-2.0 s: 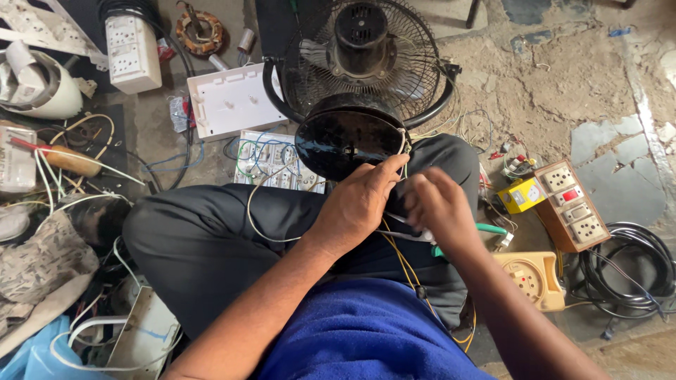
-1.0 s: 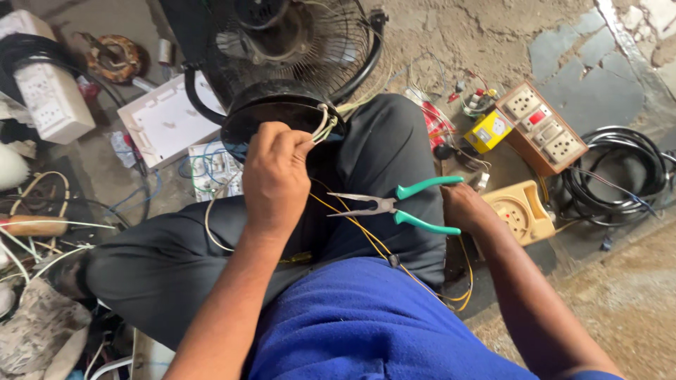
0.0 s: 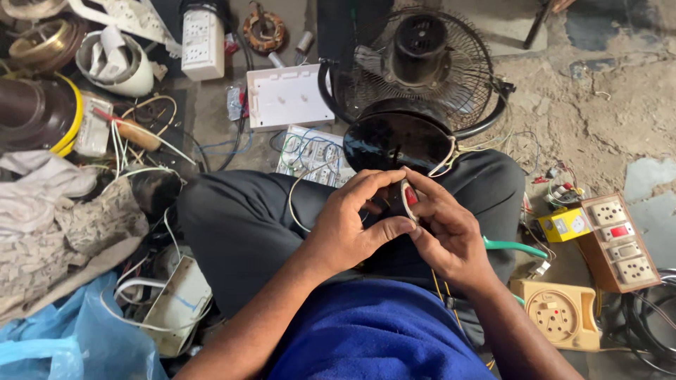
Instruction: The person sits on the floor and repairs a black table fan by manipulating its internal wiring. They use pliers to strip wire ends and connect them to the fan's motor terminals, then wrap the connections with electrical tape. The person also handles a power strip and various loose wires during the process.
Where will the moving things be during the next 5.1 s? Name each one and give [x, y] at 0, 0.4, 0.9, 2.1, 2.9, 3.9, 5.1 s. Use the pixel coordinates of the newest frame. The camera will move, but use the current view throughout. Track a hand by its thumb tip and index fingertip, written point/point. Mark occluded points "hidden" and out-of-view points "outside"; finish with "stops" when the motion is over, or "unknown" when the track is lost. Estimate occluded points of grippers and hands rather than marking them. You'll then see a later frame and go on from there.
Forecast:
roll of black electrical tape: [407, 199] [382, 193] [373, 201] hidden [504, 219] [468, 211] hidden
left hand: [413, 224]/[404, 173] [369, 196]/[360, 186] [325, 172]/[353, 196] [333, 159]/[347, 82] [442, 196]/[438, 151] [437, 160]/[431, 161] [443, 174]/[437, 171]
right hand: [412, 227]/[407, 214] [394, 220]/[385, 209] [391, 190]/[369, 189] [405, 226]/[391, 208] [506, 199]/[498, 198] [463, 181]/[446, 172] [456, 182]/[444, 172]

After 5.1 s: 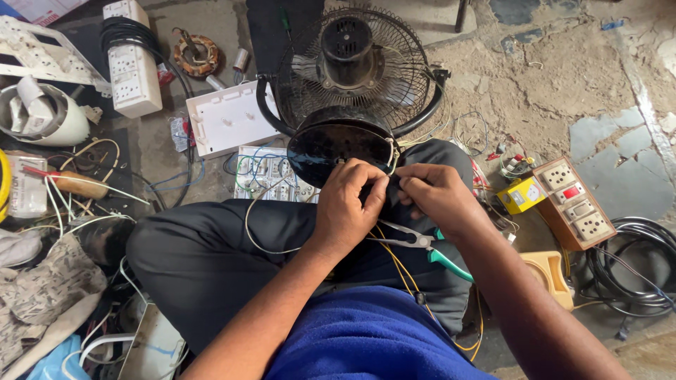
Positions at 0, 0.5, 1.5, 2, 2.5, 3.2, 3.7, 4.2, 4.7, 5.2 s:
roll of black electrical tape: hidden [419, 210] [429, 205] [421, 207] [406, 203] [407, 203] hidden hidden hidden [420, 205]
white fan wires: [392, 160] [392, 161] [406, 163] [387, 164] [381, 161] [386, 158] [384, 167] [387, 158] [391, 159] [392, 162]
left hand: [386, 180]/[378, 179] [387, 180]/[379, 175] [401, 195]/[396, 184] [392, 179]/[383, 178] [377, 174]/[365, 172] [376, 174]/[374, 171] [381, 183]/[375, 179] [375, 181]/[377, 168] [378, 182]/[376, 175] [383, 179]/[378, 173]
right hand: [405, 182]/[394, 174] [403, 184]/[391, 181] [423, 163]/[410, 178] [414, 166]/[402, 183] [402, 177]/[390, 173] [389, 176]/[395, 179] [402, 182]/[395, 184] [390, 174]/[385, 177] [385, 176]/[387, 183] [414, 170]/[409, 182]

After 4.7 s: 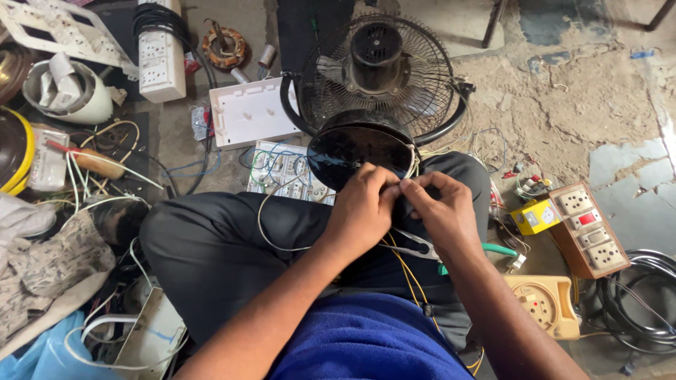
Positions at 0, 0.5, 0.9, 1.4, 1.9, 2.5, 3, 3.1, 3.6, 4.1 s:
roll of black electrical tape: hidden [436, 215] [432, 214] [392, 226] [330, 245] [379, 247] [330, 242] [328, 239] [311, 222] hidden
left hand: [396, 188]/[394, 181] [402, 185]/[398, 179] [397, 170]/[391, 176] [387, 178]/[383, 173] [396, 188]/[394, 174] [365, 228]/[363, 210] [314, 212]/[304, 218] [309, 204]/[305, 213] [290, 207]/[306, 215] [163, 123]/[177, 136]
right hand: [403, 182]/[404, 189] [433, 179]/[426, 190] [421, 177]/[413, 180] [412, 187]/[409, 204] [311, 215]/[287, 200] [368, 263]/[380, 230] [340, 249]/[347, 255] [346, 238]/[350, 248] [310, 229]/[301, 180] [275, 236]/[281, 236]

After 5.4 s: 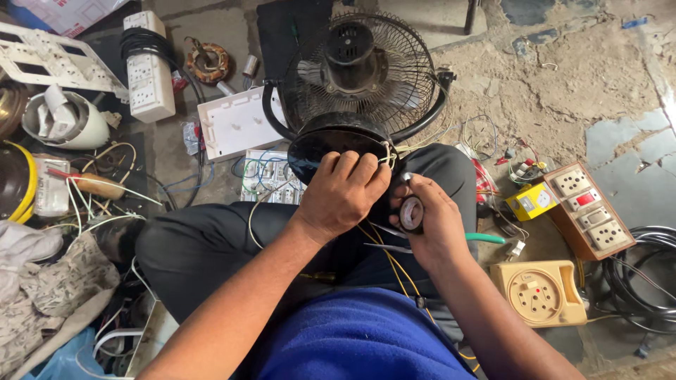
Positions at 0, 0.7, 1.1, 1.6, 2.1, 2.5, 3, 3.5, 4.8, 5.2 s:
roll of black electrical tape: [411, 213] [394, 202] [388, 205] [387, 207] [399, 209] [387, 203] hidden hidden [389, 199] [396, 202]
left hand: [377, 179]/[382, 167] [379, 180]/[372, 171] [372, 175]/[368, 169] [372, 173]/[368, 166] [369, 173]/[363, 170] [368, 179]/[369, 169] [372, 174]/[366, 159] [379, 173]/[373, 168] [372, 167]/[370, 159] [377, 174]/[372, 168]
right hand: [418, 180]/[409, 179] [398, 168]/[386, 173] [391, 172]/[382, 170] [387, 174]/[377, 173] [405, 171]/[378, 175] [386, 169]/[383, 178] [384, 172]/[383, 181] [383, 180]/[380, 175] [383, 164]/[379, 172] [389, 173]/[384, 176]

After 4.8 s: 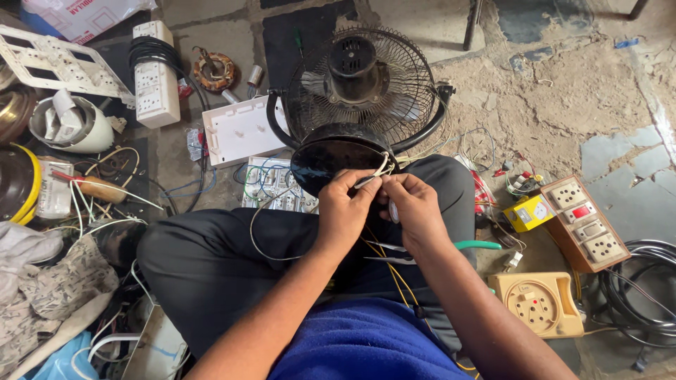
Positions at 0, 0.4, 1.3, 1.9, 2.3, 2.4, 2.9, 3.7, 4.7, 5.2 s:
black table fan: [354, 109] [354, 109] [354, 114] [346, 117] [349, 111] [348, 114] [353, 112] [348, 124] [369, 89] [369, 85]
roll of black electrical tape: [393, 210] [399, 214] hidden hidden hidden hidden hidden hidden [427, 119] [430, 127]
white fan wires: [380, 170] [383, 173] [362, 156] [370, 164] [394, 167] [394, 168] [407, 167] hidden hidden hidden
left hand: [377, 179]/[375, 171] [382, 185]/[377, 180] [350, 174]/[352, 167] [346, 163]/[352, 151] [363, 166]/[355, 146] [366, 167]/[356, 146] [370, 167]/[361, 147] [319, 205]/[297, 193] [324, 111]/[304, 80] [327, 113]/[301, 73]
right hand: [387, 177]/[384, 184] [393, 185]/[388, 188] [386, 167]/[388, 159] [392, 167]/[393, 153] [410, 173]/[401, 163] [414, 172]/[411, 165] [434, 170]/[436, 163] [367, 173]/[375, 137] [395, 128]/[443, 59] [402, 119]/[443, 55]

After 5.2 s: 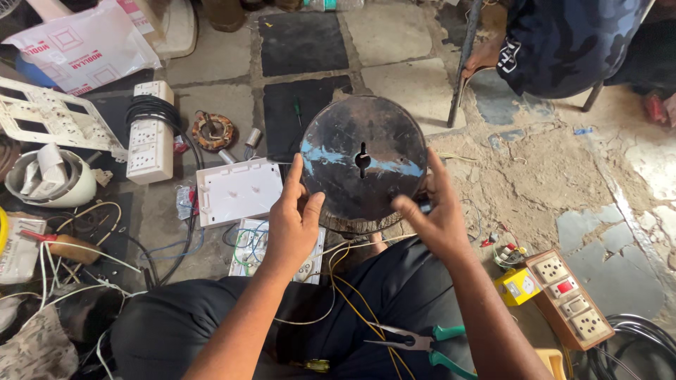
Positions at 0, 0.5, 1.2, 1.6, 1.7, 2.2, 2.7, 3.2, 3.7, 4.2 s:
black table fan: [363, 169] [374, 171] [366, 181] [352, 185] [355, 181] [354, 188] [352, 196] [361, 191] [375, 155] [358, 165]
roll of black electrical tape: [421, 211] [423, 217] [431, 219] [404, 236] [408, 233] [457, 225] hidden hidden hidden hidden
left hand: [321, 195]/[297, 156] [329, 190]/[317, 163] [341, 201]/[319, 174] [334, 201]/[306, 176] [329, 206]/[306, 182] [327, 258]/[323, 238] [325, 261]/[319, 243] [332, 226]/[316, 206] [336, 132]/[322, 127] [327, 147]/[305, 131]
right hand: [395, 204]/[433, 148] [418, 181]/[430, 172] [427, 187]/[425, 186] [409, 201]/[412, 187] [421, 201]/[412, 193] [468, 195]/[453, 202] [484, 207]/[483, 213] [486, 233]/[485, 229] [471, 239]/[473, 230] [411, 146]/[419, 114]

